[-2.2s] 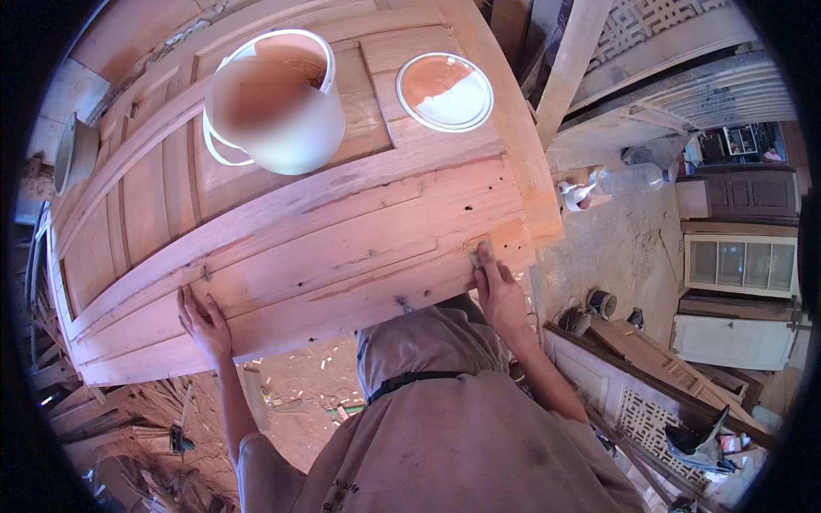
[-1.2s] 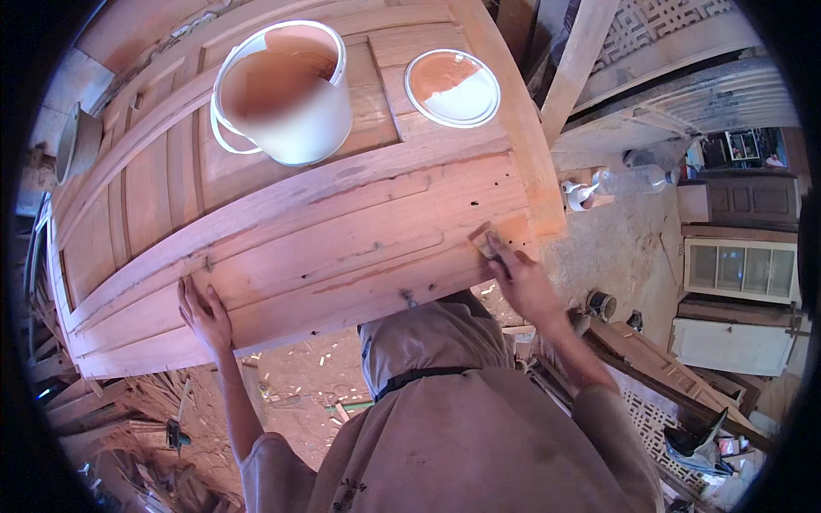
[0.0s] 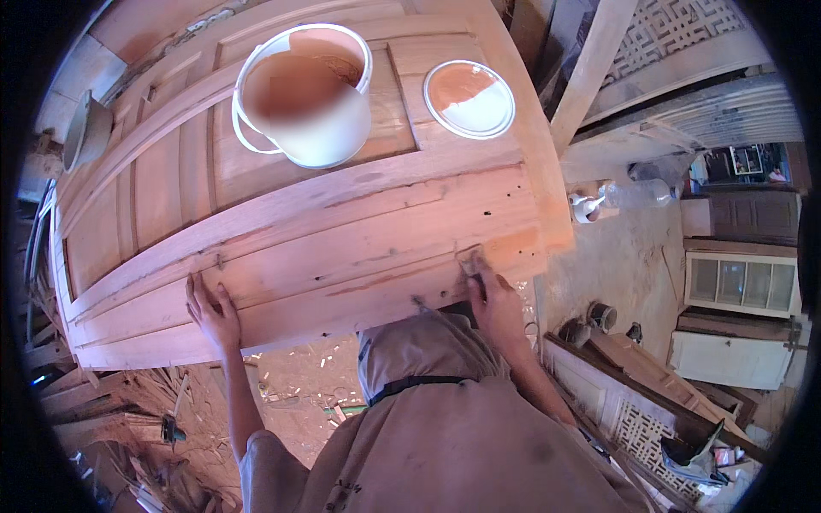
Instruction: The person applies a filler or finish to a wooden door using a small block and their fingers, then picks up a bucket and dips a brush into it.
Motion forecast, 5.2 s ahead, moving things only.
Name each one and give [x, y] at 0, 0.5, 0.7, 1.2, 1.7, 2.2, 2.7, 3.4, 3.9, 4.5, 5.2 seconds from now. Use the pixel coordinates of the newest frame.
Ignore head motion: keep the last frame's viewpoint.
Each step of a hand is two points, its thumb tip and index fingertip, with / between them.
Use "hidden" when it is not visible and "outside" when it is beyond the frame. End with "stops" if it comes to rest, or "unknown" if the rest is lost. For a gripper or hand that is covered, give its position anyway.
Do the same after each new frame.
small putty knife: [471, 262] [467, 276] [453, 278] [440, 266] [422, 292] [397, 285] [502, 255] [402, 278] [388, 298] [368, 306] [363, 293]
left hand: [218, 286]/[196, 273] [220, 286]/[197, 274] [222, 284]/[199, 271] [197, 313]/[180, 298] stops
right hand: [472, 283]/[479, 255] [464, 298]/[469, 268] [448, 295]/[456, 265] [442, 290]/[449, 261] [422, 308]/[426, 282] [409, 309]/[402, 278] [519, 267]/[507, 249] [400, 302]/[406, 272] [387, 316]/[392, 284] [369, 323]/[374, 292] [376, 309]/[363, 294]

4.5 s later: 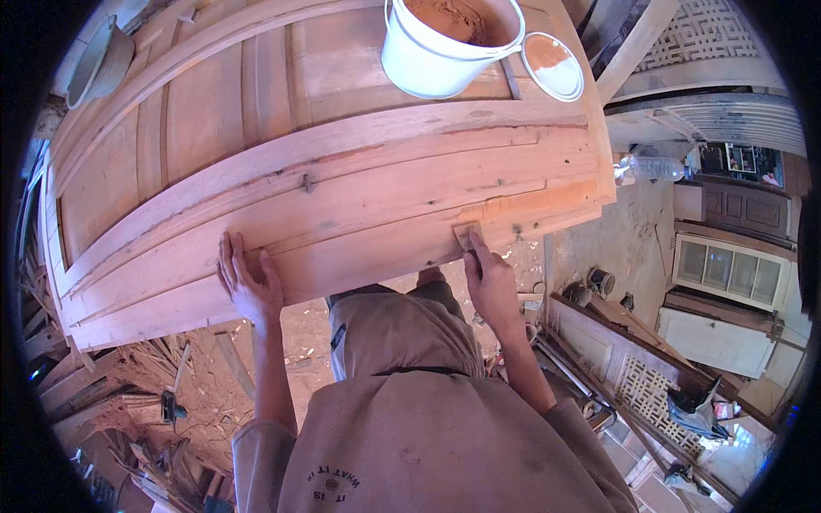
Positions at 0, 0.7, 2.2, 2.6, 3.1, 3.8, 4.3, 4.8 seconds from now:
small putty knife: [467, 236] [464, 223] [516, 110] [509, 109] [507, 232] [445, 235] [426, 232] [416, 238]
right hand: [467, 254]/[474, 223] [478, 239]/[463, 224] [509, 172]/[515, 172] [515, 176]/[515, 175] [507, 253]/[498, 224] [442, 261]/[448, 226] [424, 262]/[431, 228] [427, 248]/[426, 236]

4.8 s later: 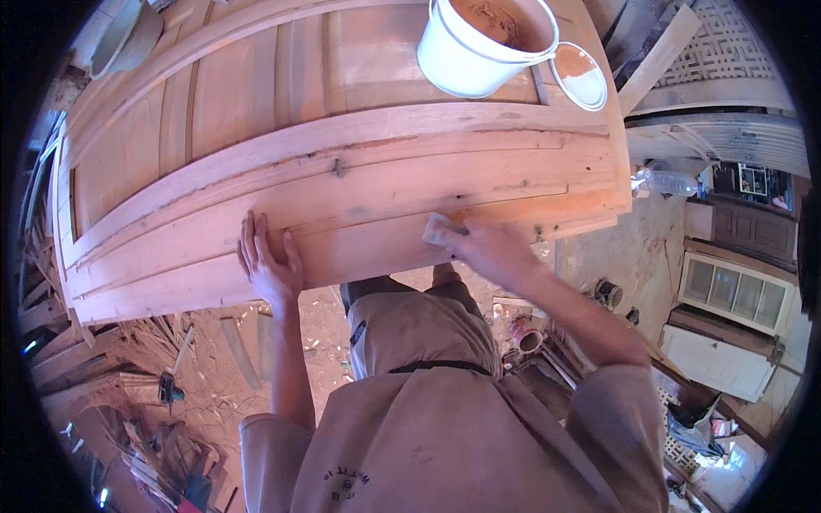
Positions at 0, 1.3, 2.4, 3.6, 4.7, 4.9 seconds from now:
small putty knife: [437, 231] [479, 247] [468, 243] [545, 245] [539, 247] [523, 234]
right hand: [449, 242]/[447, 230] [475, 275]/[482, 245] [475, 263]/[462, 247] [541, 273]/[552, 244] [540, 278]/[544, 246] [534, 255]/[522, 229]

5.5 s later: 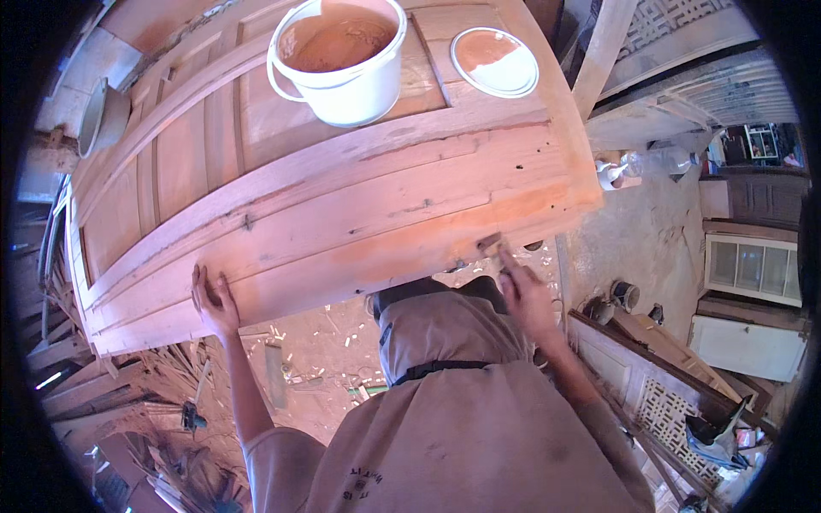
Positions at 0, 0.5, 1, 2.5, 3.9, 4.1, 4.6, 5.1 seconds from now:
small putty knife: [495, 249] [487, 261] [511, 242] [474, 252] [496, 237] [515, 233] [562, 214] [559, 234]
right hand: [502, 281]/[503, 248] [496, 295]/[491, 262] [520, 268]/[509, 240] [502, 277]/[483, 254] [507, 252]/[496, 235] [529, 249]/[513, 234] [566, 237]/[571, 209] [564, 251]/[561, 223]

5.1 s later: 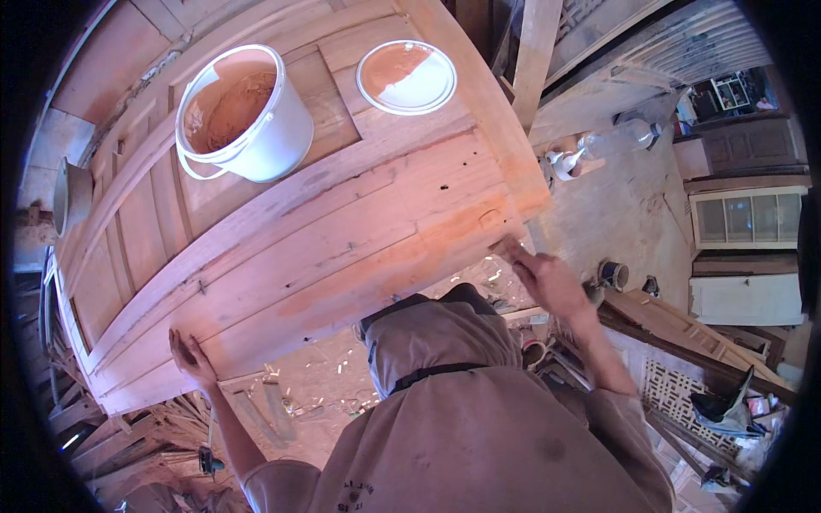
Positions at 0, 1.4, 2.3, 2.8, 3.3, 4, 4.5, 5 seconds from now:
small putty knife: [505, 248] [506, 225] [505, 228] [511, 223] [507, 232] [512, 233] [505, 228] [523, 217]
right hand: [513, 264]/[506, 235] [514, 237]/[500, 216] [517, 249]/[503, 222] [522, 247]/[520, 216] [524, 254]/[509, 227] [517, 255]/[516, 228] [519, 248]/[503, 222] [541, 240]/[537, 208]

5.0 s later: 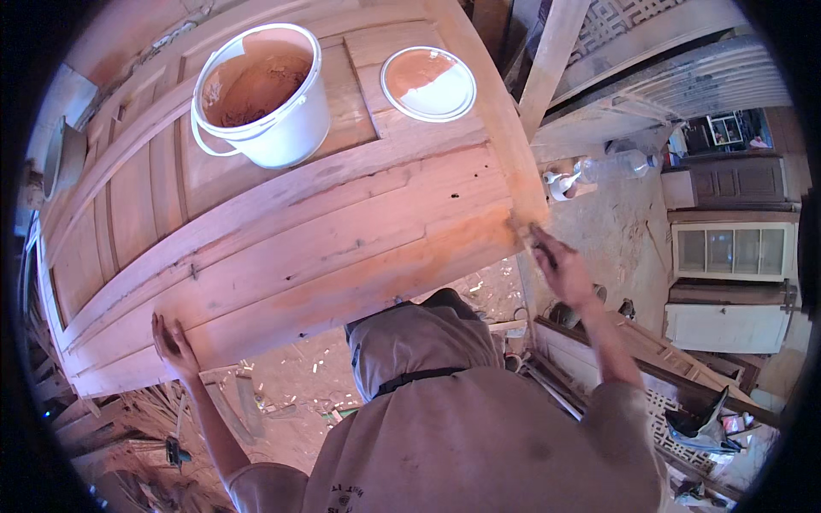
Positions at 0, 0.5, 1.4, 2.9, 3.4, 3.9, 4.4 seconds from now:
small putty knife: [522, 231] [508, 248] [512, 239] [529, 244] stops
right hand: [537, 255]/[536, 224] [505, 269]/[513, 240] [529, 254]/[508, 233] [536, 242]/[549, 251] [536, 240]/[544, 245] [532, 241]/[533, 240] [536, 243]/[542, 246]

